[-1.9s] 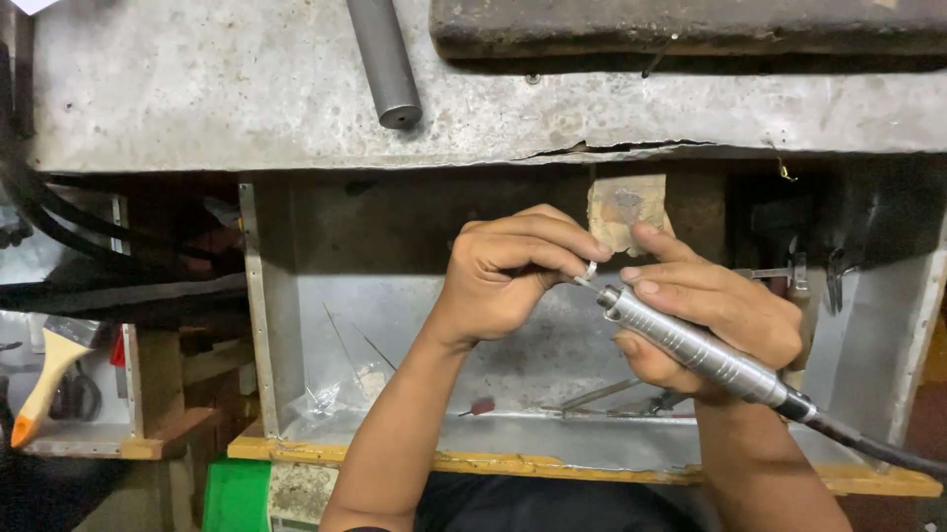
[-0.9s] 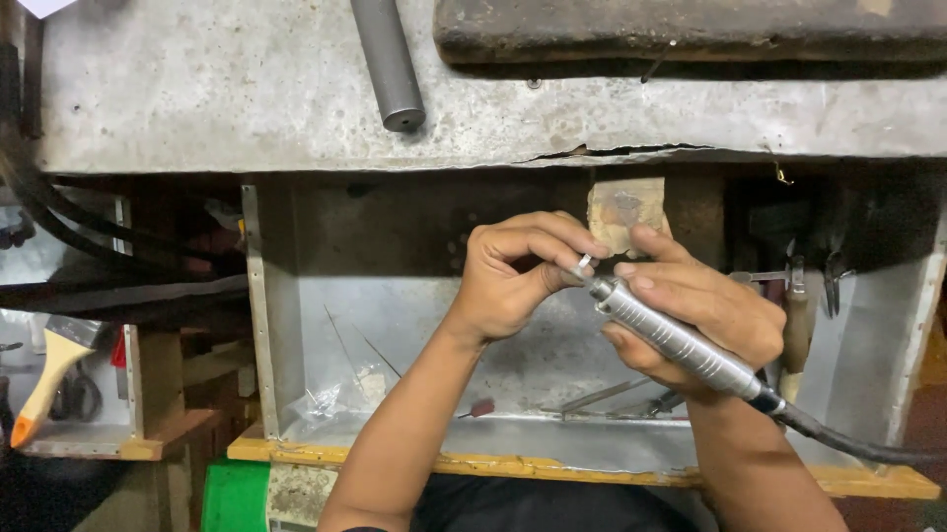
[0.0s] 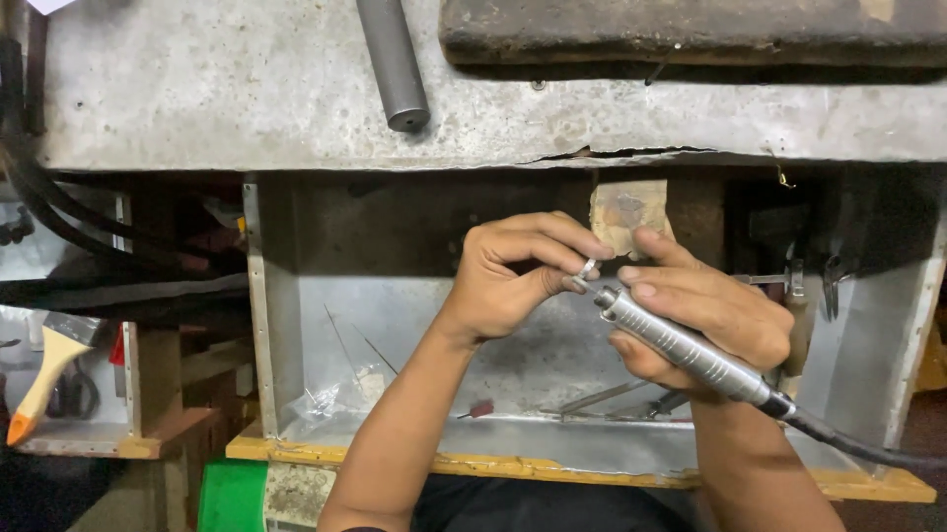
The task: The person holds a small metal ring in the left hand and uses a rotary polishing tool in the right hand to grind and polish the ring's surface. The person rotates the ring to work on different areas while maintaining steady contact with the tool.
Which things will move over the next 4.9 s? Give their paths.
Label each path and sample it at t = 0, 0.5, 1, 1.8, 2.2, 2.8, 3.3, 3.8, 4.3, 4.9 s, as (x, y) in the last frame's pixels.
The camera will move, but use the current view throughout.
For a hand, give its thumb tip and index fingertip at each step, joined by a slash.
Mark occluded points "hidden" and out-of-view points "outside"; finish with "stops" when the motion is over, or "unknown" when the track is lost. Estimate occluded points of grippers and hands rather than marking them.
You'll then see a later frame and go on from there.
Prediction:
small silver ring: (586, 270) (586, 270) (579, 259) (581, 260) (582, 260) (582, 260) (578, 262) (578, 261) (576, 258) (571, 255)
silver rotary tool handpiece: (687, 347) (686, 345) (714, 332) (677, 344) (681, 339) (684, 338) (682, 344) (679, 342) (693, 334) (705, 339)
left hand: (588, 279)/(588, 273) (589, 281)/(589, 272) (574, 275)/(580, 247) (578, 275)/(581, 245) (580, 273)/(583, 244) (579, 272)/(587, 242) (573, 278)/(582, 250) (576, 275)/(582, 248) (566, 268)/(579, 245) (569, 273)/(570, 252)
right hand: (612, 334)/(636, 290) (611, 327)/(640, 287) (650, 319)/(679, 265) (616, 328)/(645, 283) (624, 323)/(656, 280) (625, 324)/(656, 278) (627, 334)/(654, 286) (622, 327)/(652, 284) (635, 322)/(667, 274) (655, 330)/(687, 277)

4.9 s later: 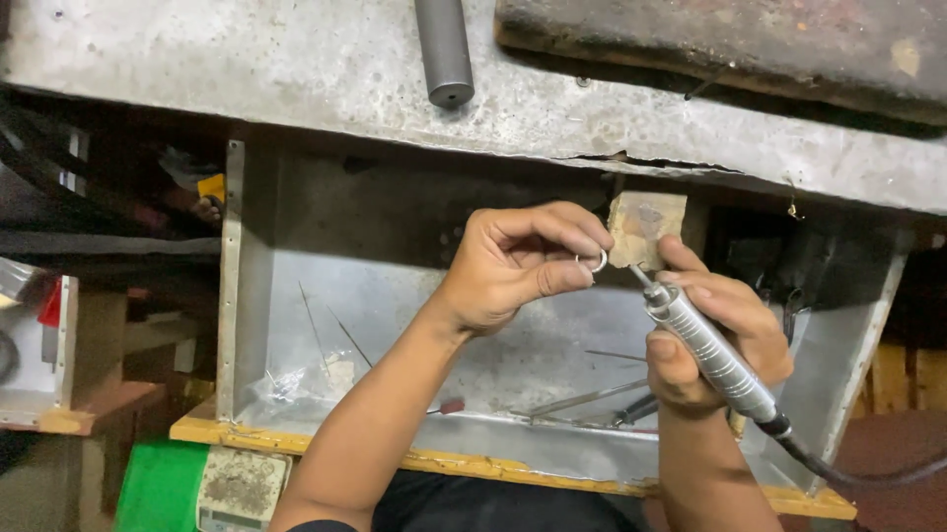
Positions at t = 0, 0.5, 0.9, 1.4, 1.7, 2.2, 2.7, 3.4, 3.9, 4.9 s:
silver rotary tool handpiece: (712, 355) (713, 354) (712, 355) (688, 353) (691, 350) (691, 351) (692, 352) (704, 353) (686, 352) (683, 353)
left hand: (587, 276)/(592, 255) (589, 256)/(597, 234) (607, 281)/(610, 235) (611, 273)/(613, 244) (608, 270)/(616, 244) (606, 270)/(617, 245) (606, 268)/(618, 243) (611, 276)/(607, 241) (607, 265)/(610, 243) (604, 258)/(618, 243)
right hand: (664, 341)/(698, 292) (662, 338)/(694, 293) (662, 338)/(692, 293) (630, 334)/(668, 290) (631, 330)/(670, 291) (633, 328)/(672, 289) (634, 327)/(675, 288) (649, 338)/(686, 294) (627, 331)/(669, 290) (624, 332)/(665, 291)

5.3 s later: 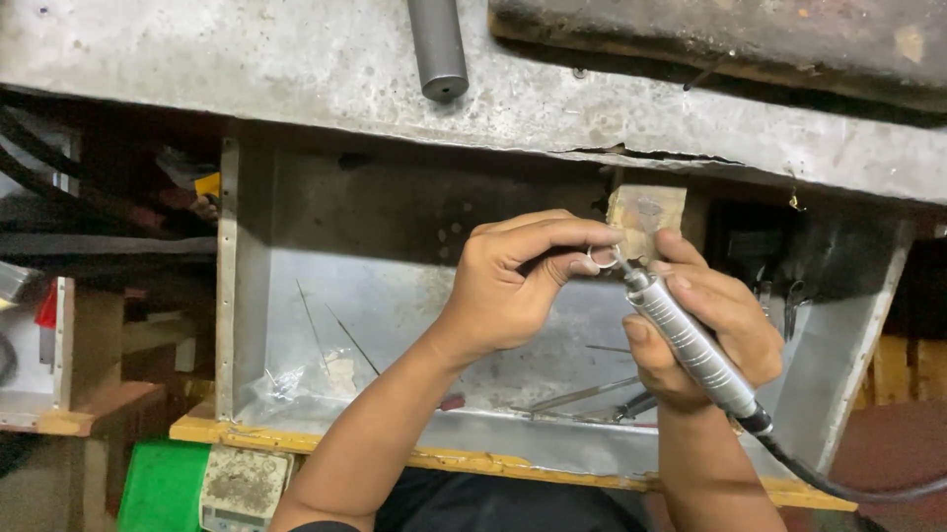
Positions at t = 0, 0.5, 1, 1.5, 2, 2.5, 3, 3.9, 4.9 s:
left hand: (602, 253)/(617, 238) (610, 272)/(612, 227) (600, 256)/(609, 236) (598, 250)/(614, 235) (597, 252)/(618, 237) (598, 255)/(620, 238) (607, 265)/(613, 235) (601, 255)/(615, 240) (591, 247)/(607, 251)
right hand: (634, 324)/(677, 284) (648, 332)/(684, 287) (628, 320)/(672, 283) (628, 323)/(671, 283) (633, 319)/(678, 283) (647, 322)/(688, 284) (653, 334)/(690, 289) (633, 323)/(675, 282) (658, 328)/(697, 282)

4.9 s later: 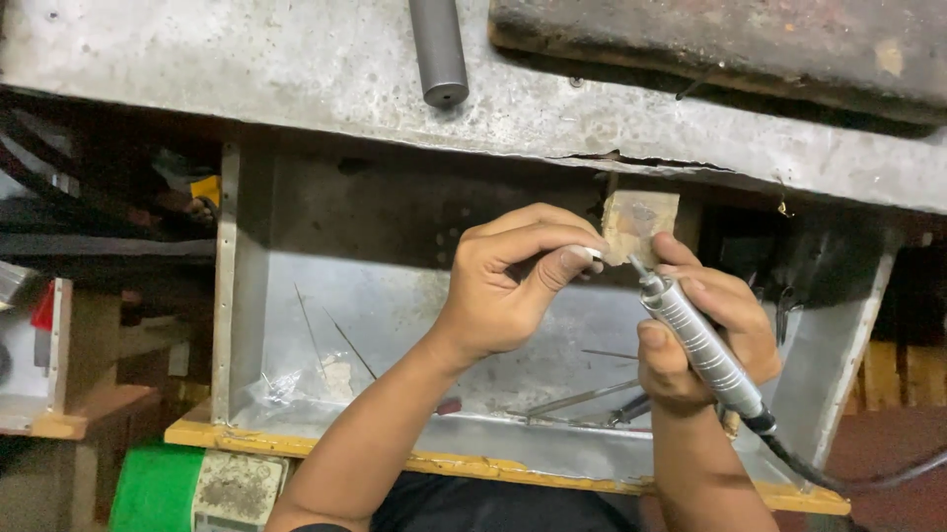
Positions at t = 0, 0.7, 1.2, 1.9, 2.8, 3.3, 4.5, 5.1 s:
silver rotary tool handpiece: (703, 349) (706, 349) (688, 353) (679, 350) (686, 350) (678, 349) (701, 351) (685, 348)
left hand: (589, 250)/(604, 254) (595, 263)/(599, 235) (607, 278)/(608, 247) (605, 273)/(612, 242) (598, 266)/(613, 241) (596, 261)/(614, 240) (608, 278)/(615, 224) (597, 258)/(608, 240)
right hand: (653, 330)/(691, 285) (654, 333)/(691, 288) (633, 337)/(669, 295) (623, 328)/(661, 289) (632, 323)/(675, 288) (624, 325)/(664, 292) (652, 332)/(691, 292) (633, 322)/(673, 286)

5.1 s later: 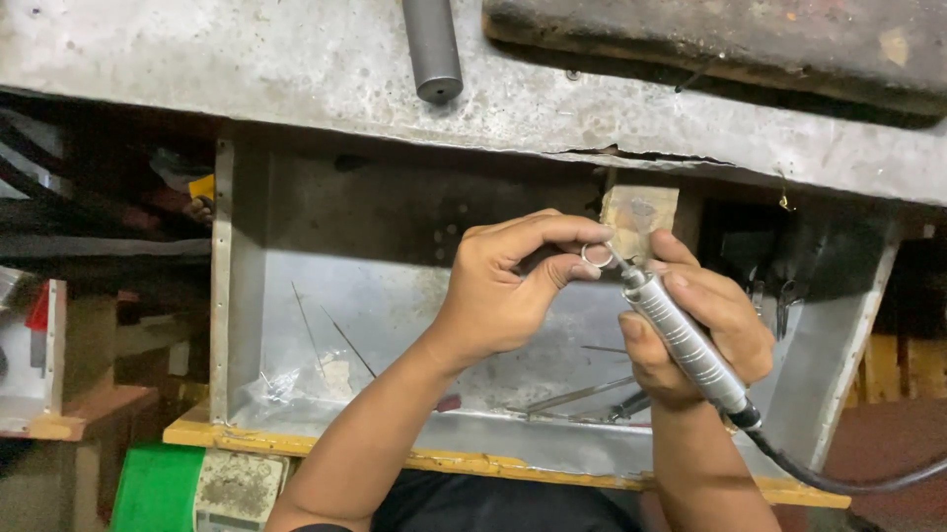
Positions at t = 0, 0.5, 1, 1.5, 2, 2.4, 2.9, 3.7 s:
left hand: (595, 254)/(606, 236) (594, 251)/(606, 236) (594, 253)/(608, 234) (597, 253)/(603, 228) (588, 254)/(602, 228) (599, 278)/(599, 247) (603, 296)/(594, 278) (598, 273)/(586, 259)
right hand: (632, 318)/(672, 282) (626, 317)/(670, 282) (616, 323)/(659, 288) (636, 316)/(683, 280) stops

